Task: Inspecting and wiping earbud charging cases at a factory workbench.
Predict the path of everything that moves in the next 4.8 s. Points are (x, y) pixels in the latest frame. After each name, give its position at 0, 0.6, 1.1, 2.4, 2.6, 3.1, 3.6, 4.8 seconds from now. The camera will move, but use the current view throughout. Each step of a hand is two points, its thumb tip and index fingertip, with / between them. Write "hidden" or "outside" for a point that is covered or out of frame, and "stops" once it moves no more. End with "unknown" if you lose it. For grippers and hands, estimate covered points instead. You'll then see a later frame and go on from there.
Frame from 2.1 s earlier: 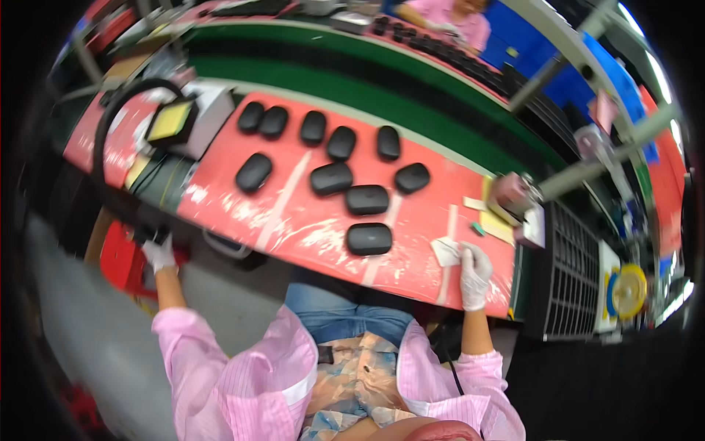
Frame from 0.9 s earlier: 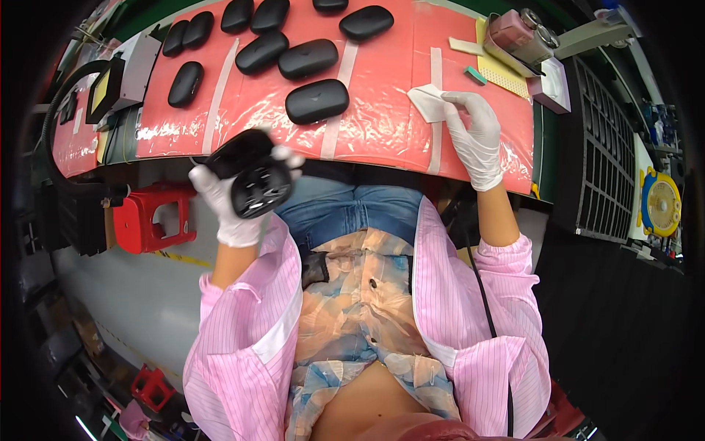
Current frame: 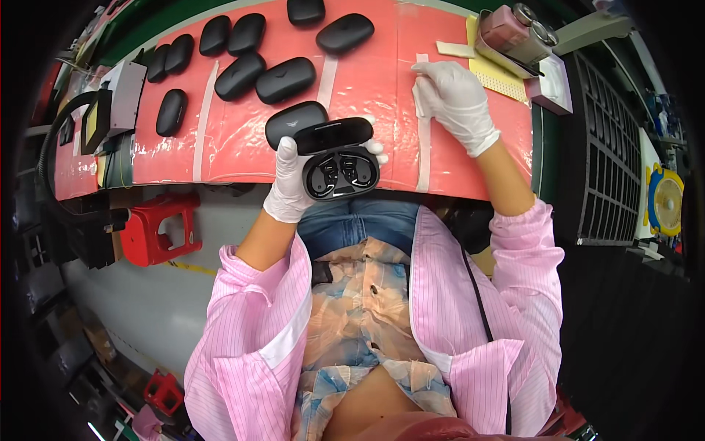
black earbud charging case: (339, 165) (335, 158) (313, 133) (347, 177) (349, 179) (353, 177) (352, 181) (388, 168)
small white wiping cloth: (422, 97) (527, 19) (531, 14) (389, 168) (358, 203) (379, 162) (370, 169) (427, 153)
left hand: (275, 139)/(366, 126) (292, 155)/(355, 112) (254, 126)/(332, 65) (285, 139)/(374, 117) (318, 135)/(378, 131) (302, 122)/(366, 131) (300, 128)/(369, 134) (392, 190)/(384, 125)
right hand: (420, 88)/(422, 81) (535, 29)/(529, 21) (533, 18)/(530, 12) (410, 169)/(393, 162) (397, 190)/(375, 184) (406, 171)/(382, 163) (410, 157)/(376, 154) (435, 149)/(422, 135)

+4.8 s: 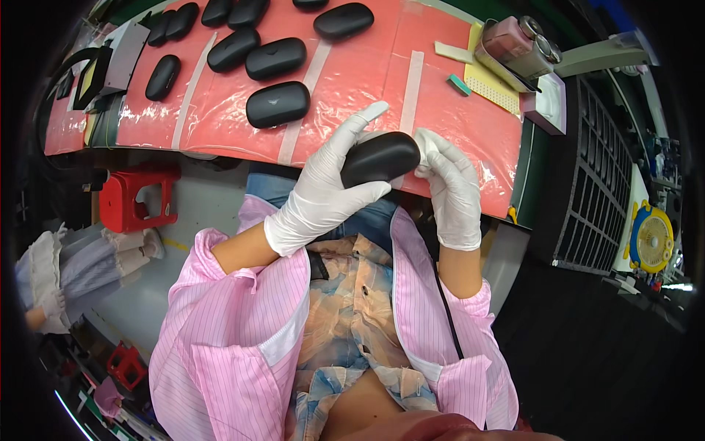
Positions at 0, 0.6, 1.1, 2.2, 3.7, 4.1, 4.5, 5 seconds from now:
black earbud charging case: (380, 159) (377, 154) (357, 153) (337, 147) (303, 150) (481, 114) (505, 117) (502, 122)
black earbud charging case: (278, 104) (278, 104) (278, 104) (278, 104) (278, 104) (278, 104) (285, 107) (346, 131)
small white wiping cloth: (422, 151) (409, 126) (405, 126) (414, 131) (398, 129) (404, 127) stops
left hand: (380, 182)/(383, 114) (381, 174)/(377, 101) (374, 178)/(374, 119) (305, 98)/(352, 110) (262, 103)/(337, 94) (302, 133)/(281, 79) (290, 133)/(273, 88) (349, 152)/(351, 117)
right hand: (431, 148)/(419, 132) (407, 161)/(400, 136) (416, 139)/(407, 119) (423, 149)/(409, 127) (407, 155)/(406, 126) (482, 130)/(498, 105) (479, 132)/(492, 105) (358, 158)/(364, 113)

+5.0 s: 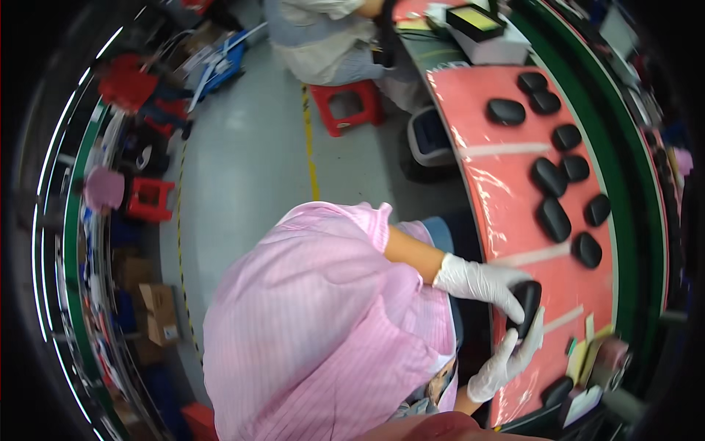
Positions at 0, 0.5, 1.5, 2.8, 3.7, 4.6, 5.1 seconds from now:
black earbud charging case: (524, 309) (531, 306) (528, 310) (466, 284) (390, 85) (397, 137) (513, 241)
small white wiping cloth: (542, 343) (542, 343) (542, 343) hidden (532, 324) (524, 310) (514, 276)
left hand: (517, 324)/(533, 304) (510, 328)/(532, 291) (492, 333)/(524, 294) (483, 257)/(488, 290) (387, 67)/(389, 76) (371, 107)/(411, 118) (523, 198)/(548, 235)
right hand: (514, 329)/(538, 311) (534, 331)/(544, 307) (501, 331)/(511, 329) (517, 320)/(528, 309) (527, 326)/(534, 316) (522, 317)/(528, 309) (523, 298)/(523, 277)

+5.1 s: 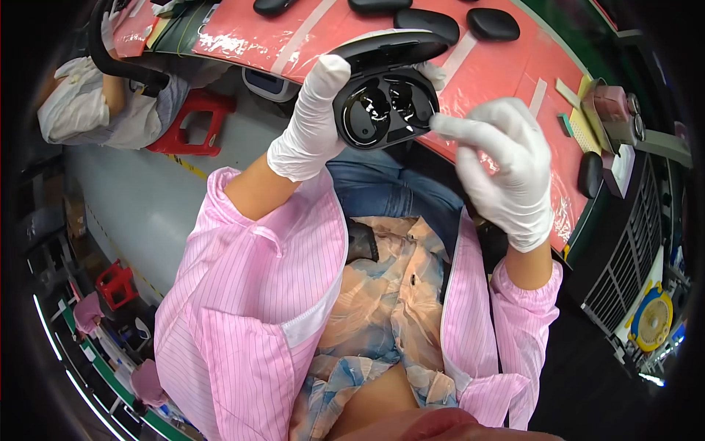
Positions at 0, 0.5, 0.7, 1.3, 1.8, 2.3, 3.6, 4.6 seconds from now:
black earbud charging case: (386, 97) (426, 121) (431, 115) (441, 140) (452, 140) (452, 148) (470, 153) (475, 139)
small white wiping cloth: (437, 123) (416, 115) (468, 101) (468, 144) (517, 145) (463, 149) (531, 147) (511, 144)
left hand: (322, 49)/(430, 50) (403, 82)/(457, 76) (409, 78)/(465, 77) (420, 96)/(469, 99) (440, 101)/(493, 99) (459, 93)/(467, 74) (449, 83)/(489, 122) (465, 155)/(483, 94)
right hand: (471, 137)/(446, 118) (467, 136)/(440, 109) (488, 141)/(470, 114) (481, 162)/(465, 142) (515, 165)/(513, 149) (486, 166)/(466, 151) (534, 156)/(529, 141) (501, 154)/(496, 128)

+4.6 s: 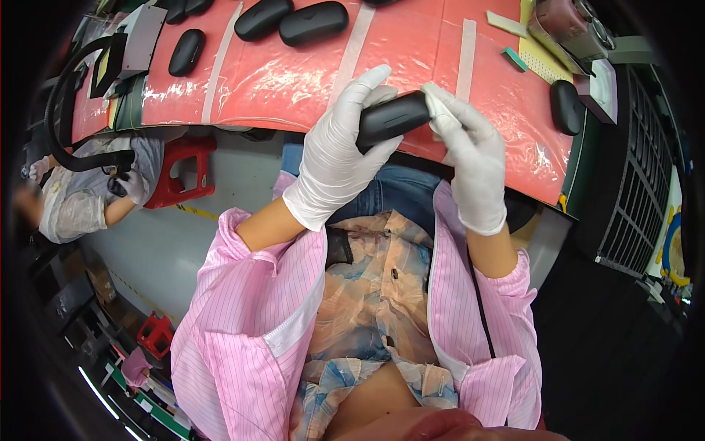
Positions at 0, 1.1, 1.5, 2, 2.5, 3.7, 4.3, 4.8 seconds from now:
black earbud charging case: (394, 118) (387, 126) (382, 118) (369, 110) (365, 123) (374, 135) (369, 126) (364, 114)
small white wiping cloth: (436, 108) (436, 61) (449, 80) (433, 121) (373, 179) (365, 144) (413, 161) (479, 146)
left hand: (395, 137)/(381, 68) (370, 95)/(408, 87) (337, 76)/(391, 75) (326, 67)/(381, 70) (330, 63)/(402, 85) (343, 82)/(419, 104) (326, 60)/(433, 64) (311, 57)/(417, 37)
right hand: (434, 123)/(419, 96) (448, 99)/(429, 69) (458, 115)/(431, 92) (442, 132)/(422, 112) (411, 178)/(376, 177) (416, 138)/(381, 123) (441, 155)/(408, 143) (470, 155)/(467, 132)

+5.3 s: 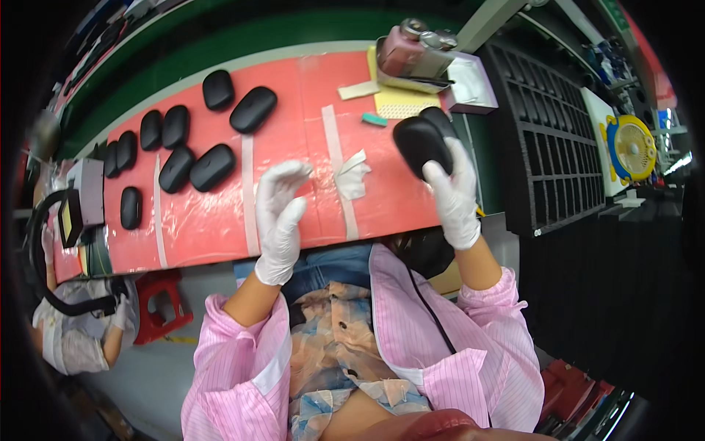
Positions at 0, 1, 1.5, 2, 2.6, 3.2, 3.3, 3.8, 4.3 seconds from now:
black earbud charging case: (439, 121) (542, 148) (543, 150) (543, 150) (543, 150) (543, 150) (543, 150) (543, 150) hidden
black earbud charging case: (422, 147) (532, 151) (531, 152) (531, 152) (531, 152) (531, 152) (531, 152) (531, 152) hidden
black earbud charging case: hidden outside outside outside outside (325, 32) (319, 46) (285, 147) (275, 166)
black earbud charging case: hidden outside outside outside outside outside outside (308, 197) (319, 246)
left hand: (301, 201)/(292, 165) (317, 203)/(317, 182) (322, 40)/(309, 23) outside (375, 8)/outside outside outside (304, 219)/(304, 175) (332, 253)/(303, 187)
right hand: (425, 168)/(427, 142) (529, 160)/(542, 147) (459, 125)/(470, 92) (441, 135)/(435, 119) (445, 133)/(439, 119) (443, 131)/(439, 118) (445, 129)/(440, 119) (429, 123)/(422, 112) (354, 223)/(330, 205)

